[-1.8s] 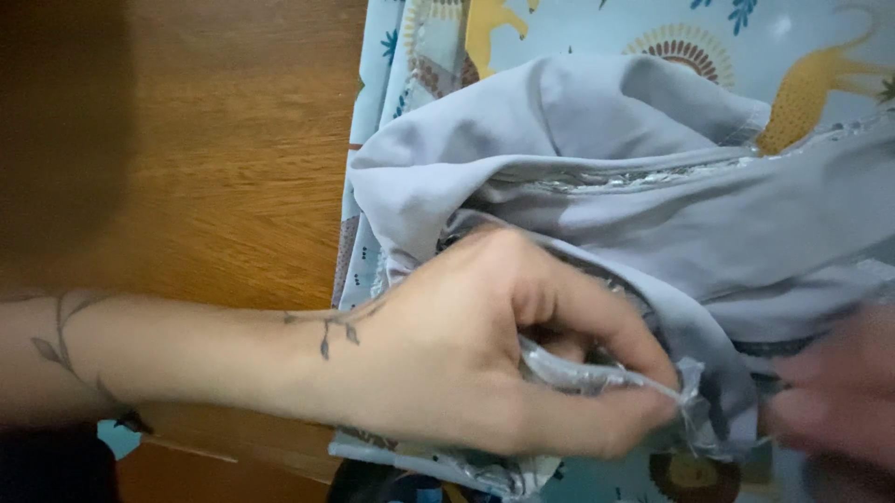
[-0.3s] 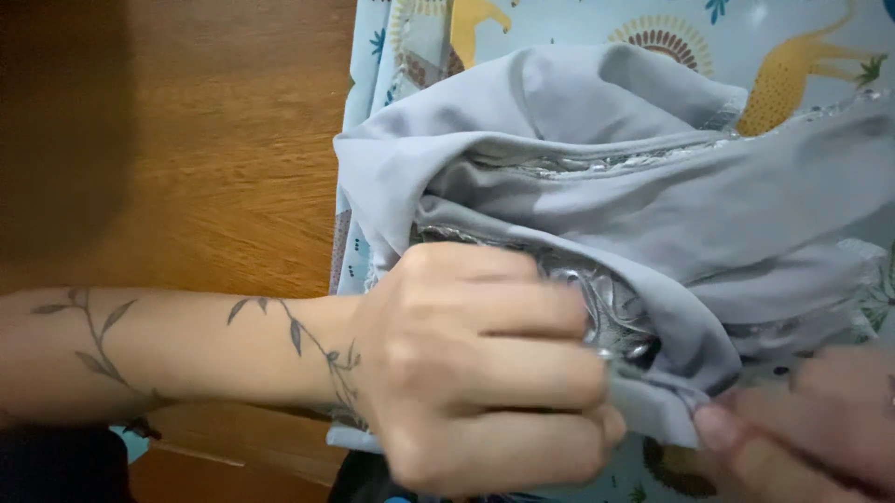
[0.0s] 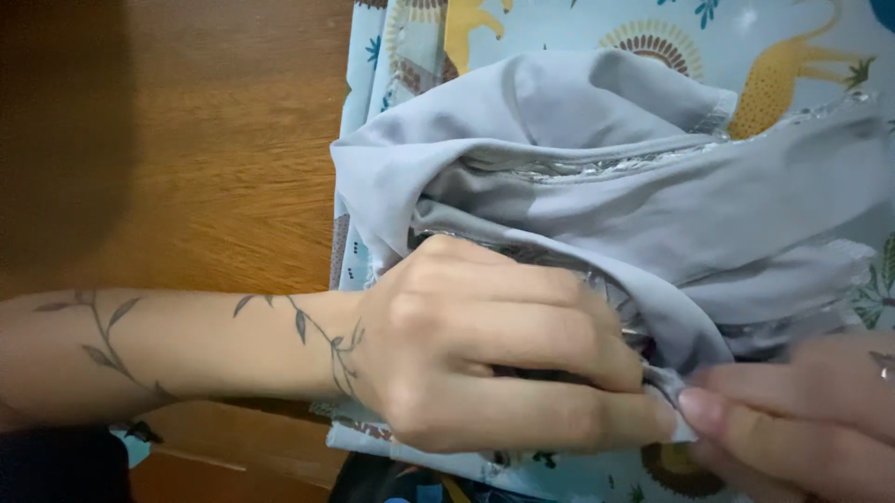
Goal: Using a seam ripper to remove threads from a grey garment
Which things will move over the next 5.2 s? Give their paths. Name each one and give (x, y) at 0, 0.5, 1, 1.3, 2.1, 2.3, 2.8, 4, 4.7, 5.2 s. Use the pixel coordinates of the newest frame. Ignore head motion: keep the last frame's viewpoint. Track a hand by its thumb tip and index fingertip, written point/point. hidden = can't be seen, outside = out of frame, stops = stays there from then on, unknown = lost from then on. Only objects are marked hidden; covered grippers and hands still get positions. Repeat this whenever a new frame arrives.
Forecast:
grey garment with silver lining: (594, 231) (592, 215) (590, 220) (595, 226) (592, 223) (592, 224) (592, 220) (585, 212) (587, 222) (601, 227)
green-handled seam ripper: hidden hidden (770, 430) (768, 430) (761, 431) (760, 431) (814, 414) hidden hidden hidden
left hand: (632, 405)/(659, 409) (642, 427)/(590, 432) (609, 363)/(546, 409) (623, 377)/(569, 408) (611, 365)/(577, 394) (609, 360)/(571, 394) (586, 345)/(591, 379) (620, 364)/(628, 334) (609, 373)/(617, 344) (622, 364)/(652, 347)
right hand: (713, 460)/(688, 384) (752, 458)/(742, 418) (784, 378)/(805, 430) (719, 405)/(785, 416) (706, 407)/(801, 406) (729, 455)/(718, 380) (700, 370)/(662, 355) (744, 332)/(721, 313) unknown

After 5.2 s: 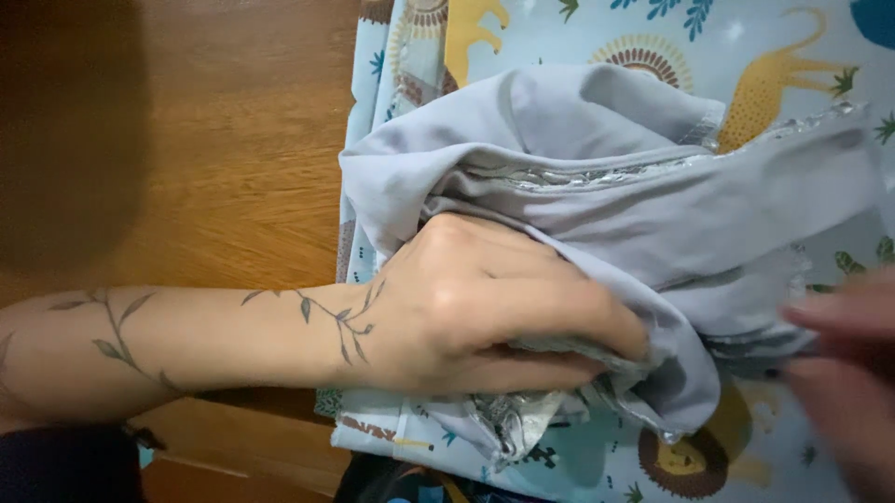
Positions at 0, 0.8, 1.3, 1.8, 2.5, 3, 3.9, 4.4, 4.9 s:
grey garment with silver lining: (587, 235) (585, 241) (593, 240) (611, 252) (632, 253) (641, 285) (638, 275) (606, 249) (612, 239)
green-handled seam ripper: hidden (868, 409) hidden hidden hidden hidden (806, 414) (894, 410) (847, 421)
left hand: (607, 365)/(635, 349) (600, 380)/(636, 359) (625, 369)/(641, 339) (623, 291)/(669, 297) (624, 313)/(668, 319) (635, 327)/(670, 332) (666, 313)/(688, 307) (617, 275)/(640, 285) (654, 379)/(661, 351)
right hand: (794, 362)/(784, 299) (765, 325)/(808, 381) unknown

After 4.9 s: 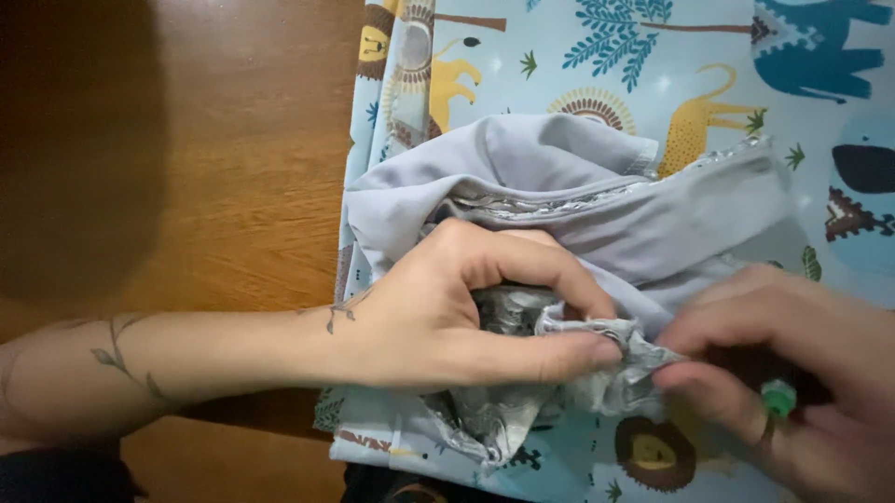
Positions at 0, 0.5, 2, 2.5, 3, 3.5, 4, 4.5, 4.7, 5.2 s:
grey garment with silver lining: (573, 251) (579, 253) (594, 282) (582, 293) (567, 287) (574, 294) (588, 269) (585, 280) (602, 272) (586, 264)
green-handled seam ripper: (778, 398) (748, 386) hidden hidden hidden (842, 429) (881, 412) (841, 386) (815, 388) (846, 392)
left hand: (606, 362)/(615, 341) (594, 383)/(618, 360) (615, 340)/(611, 330) (616, 338)/(619, 330) (608, 339)/(606, 324) (589, 390)/(572, 339) (603, 380)/(629, 373) (604, 438)/(601, 329) (636, 404)/(575, 356) (607, 391)/(609, 382)

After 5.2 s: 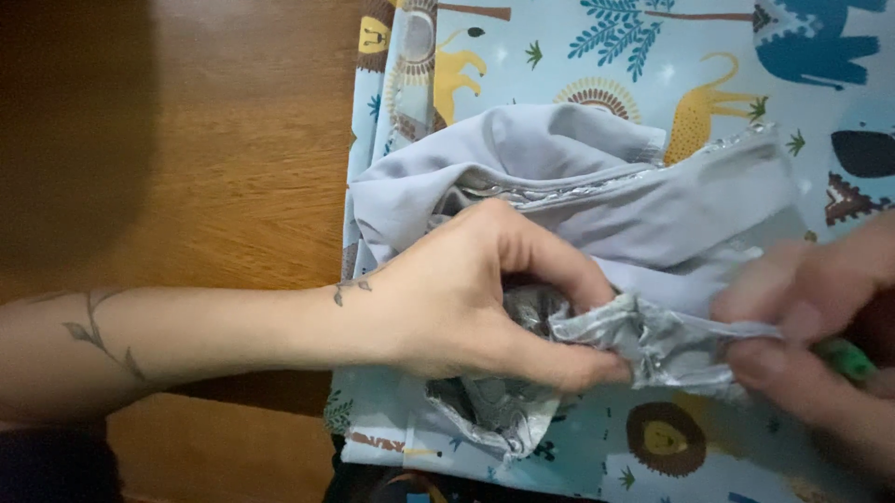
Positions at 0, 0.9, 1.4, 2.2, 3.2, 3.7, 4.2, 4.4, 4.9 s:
grey garment with silver lining: (587, 245) (594, 220) (578, 209) (579, 213) (581, 215) (579, 214) stops
green-handled seam ripper: (845, 361) (734, 323) (740, 382) (742, 411) (741, 404) (748, 422) (745, 420) (742, 417) (731, 404)
left hand: (615, 368)/(615, 360) (584, 381)/(607, 388) (586, 343)/(575, 342) (590, 354)/(592, 343) (601, 354)/(599, 335) (598, 355)/(606, 331) (600, 357)/(611, 327) (599, 356)/(614, 327) (589, 356)/(598, 339)
right hand: (739, 349)/(784, 312) (657, 325)/(706, 325) (718, 385)/(680, 331) (705, 386)/(688, 353) (698, 408)/(684, 353) (709, 382)/(690, 340) (703, 380)/(693, 340) (693, 383)/(677, 342) (720, 428)/(681, 354)

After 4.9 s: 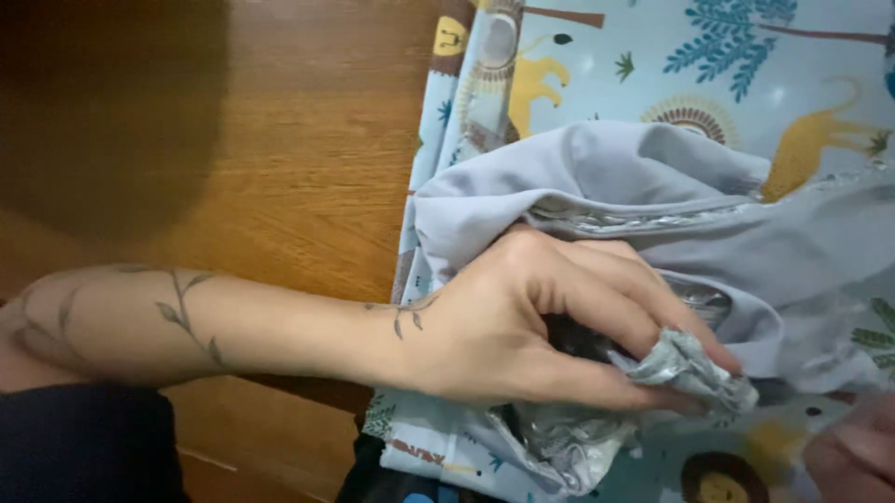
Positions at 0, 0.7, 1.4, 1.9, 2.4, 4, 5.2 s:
green-handled seam ripper: (803, 464) (786, 444) (857, 442) outside (807, 469) (833, 502) (808, 483)
left hand: (669, 411)/(679, 392) (675, 404)/(692, 378) (663, 402)/(668, 391) (677, 400)/(711, 364) (676, 385)/(696, 352) (667, 386)/(699, 344) (670, 399)/(706, 359)
right hand: (780, 482)/(742, 397) (709, 429)/(702, 349) unknown

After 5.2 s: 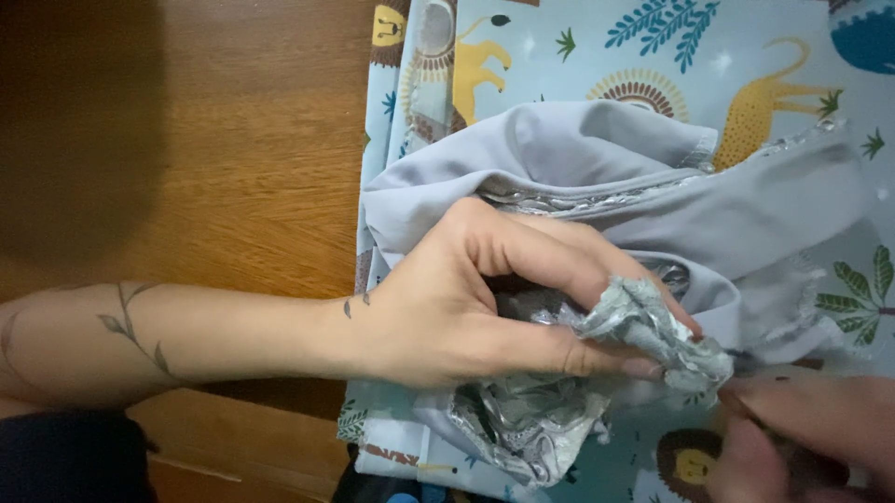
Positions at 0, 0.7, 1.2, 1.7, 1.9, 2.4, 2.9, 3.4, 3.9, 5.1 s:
green-handled seam ripper: (790, 453) (778, 464) (803, 462) (829, 467) (815, 467) (800, 456) (840, 469) (850, 438) (843, 396) (790, 419)
left hand: (628, 384)/(662, 341) (621, 370)/(650, 342) (627, 386)/(655, 362) (626, 374)/(649, 352) (625, 376)/(649, 346) (627, 379)/(652, 362) (619, 408)/(645, 377) (614, 395)/(639, 373) (616, 393)/(646, 366) (634, 400)/(605, 379)
right hand: (728, 426)/(720, 395) (694, 457)/(726, 462) (758, 483)/(738, 384) (778, 465)/(754, 413) (740, 431)/(741, 385) (717, 398)/(758, 419) (754, 403)/(788, 453) (742, 443)/(745, 362) (728, 379)/(756, 431) (687, 402)/(686, 340)

